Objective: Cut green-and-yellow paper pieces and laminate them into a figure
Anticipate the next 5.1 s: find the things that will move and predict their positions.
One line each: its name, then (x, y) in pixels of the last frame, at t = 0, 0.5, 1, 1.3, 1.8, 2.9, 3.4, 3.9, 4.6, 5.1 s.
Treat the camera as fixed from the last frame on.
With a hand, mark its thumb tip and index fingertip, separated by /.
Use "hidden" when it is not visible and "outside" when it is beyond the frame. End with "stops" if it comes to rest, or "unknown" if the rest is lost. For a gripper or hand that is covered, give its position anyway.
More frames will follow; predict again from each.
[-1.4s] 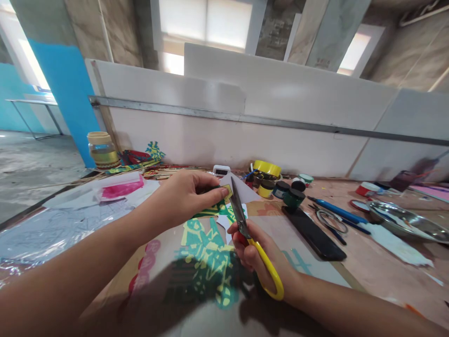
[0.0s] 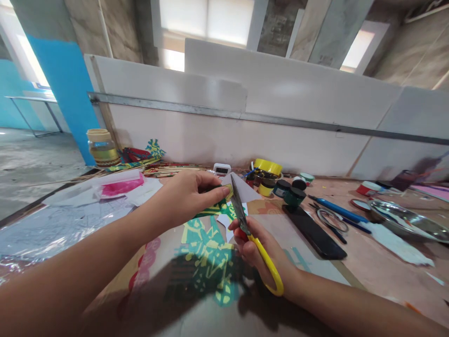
small green-and-yellow paper wing cutout: (213, 205) (213, 206) (215, 193) (210, 169) (207, 174) (214, 172) stops
left hand: (232, 191)/(212, 205) (233, 192)/(213, 205) (227, 192)/(220, 196) (216, 171)/(208, 171) (229, 184)/(220, 199) (231, 190)/(228, 200) (229, 190)/(226, 199) (230, 191)/(227, 201) (230, 190)/(227, 200) (227, 171)/(218, 183)

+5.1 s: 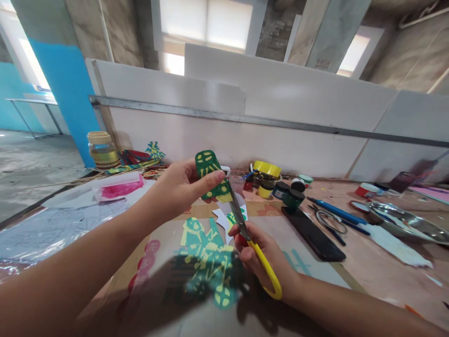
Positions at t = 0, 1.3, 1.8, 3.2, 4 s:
scissors with yellow and red handles: (250, 242) (250, 241) (250, 242) (264, 216) (264, 216)
small green-and-yellow paper wing cutout: (213, 176) (220, 212) (218, 214) (206, 209) (205, 214)
left hand: (226, 174)/(218, 186) (235, 198)/(227, 203) (233, 200)/(225, 205) (211, 200)/(206, 208) (211, 204)/(208, 210)
right hand: (239, 248)/(230, 239) (248, 248)/(230, 237) (247, 250)/(230, 238) (225, 253)/(219, 224) (207, 251)/(205, 241)

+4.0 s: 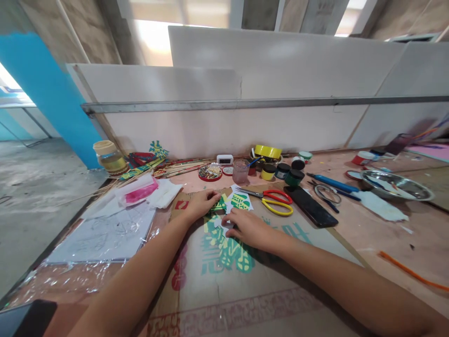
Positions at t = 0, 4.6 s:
left hand: (223, 195)/(220, 200) (214, 176)/(212, 170)
right hand: (227, 234)/(223, 226) (243, 216)/(234, 207)

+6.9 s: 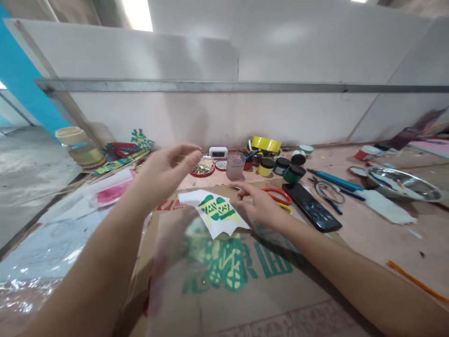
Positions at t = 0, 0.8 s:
left hand: (204, 157)/(201, 154) (205, 210)/(203, 203)
right hand: (239, 200)/(229, 184) (234, 208)/(227, 192)

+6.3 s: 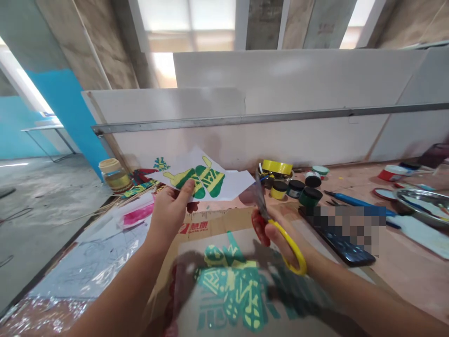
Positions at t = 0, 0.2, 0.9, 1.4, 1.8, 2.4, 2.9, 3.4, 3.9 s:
scissors with yellow and red handles: (273, 225) (260, 241) (255, 246) (260, 245) (259, 245) (258, 244) (262, 244) stops
white sheet with green-and-yellow painted shapes: (201, 180) (203, 179) (225, 192) (225, 193) (225, 191) (224, 193) (238, 204) stops
left hand: (195, 180)/(195, 198) (195, 180)/(198, 203) (221, 195)/(222, 223) (226, 206)/(222, 230) (221, 198)/(217, 229) (225, 201)/(217, 232) (236, 210)/(226, 239) (235, 207)/(225, 236) (228, 206)/(217, 233)
right hand: (267, 225)/(254, 219) (251, 249)/(242, 239) (248, 255)/(238, 245) (257, 250)/(244, 246) (245, 256)/(244, 246) (248, 253)/(243, 247) (264, 252)/(240, 240) stops

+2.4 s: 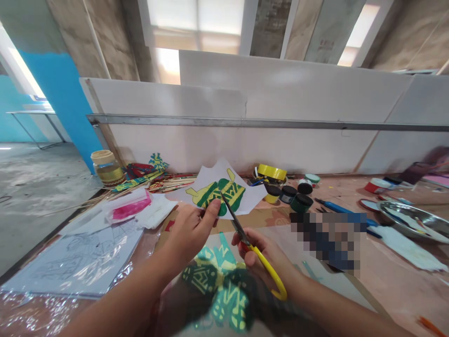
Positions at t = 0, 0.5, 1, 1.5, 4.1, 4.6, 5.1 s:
scissors with yellow and red handles: (250, 246) (254, 246) (254, 245) (256, 244) hidden (259, 244) hidden
white sheet with green-and-yellow painted shapes: (220, 193) (233, 205) (233, 204) (236, 204) (248, 218) (247, 217) (237, 217)
left hand: (221, 201)/(211, 232) (231, 210)/(219, 240) (230, 208)/(218, 237) (223, 206)/(210, 232) (235, 215)/(225, 240) (235, 215)/(221, 238) (228, 212)/(216, 235)
right hand: (240, 254)/(235, 248) (256, 254)/(233, 241) stops

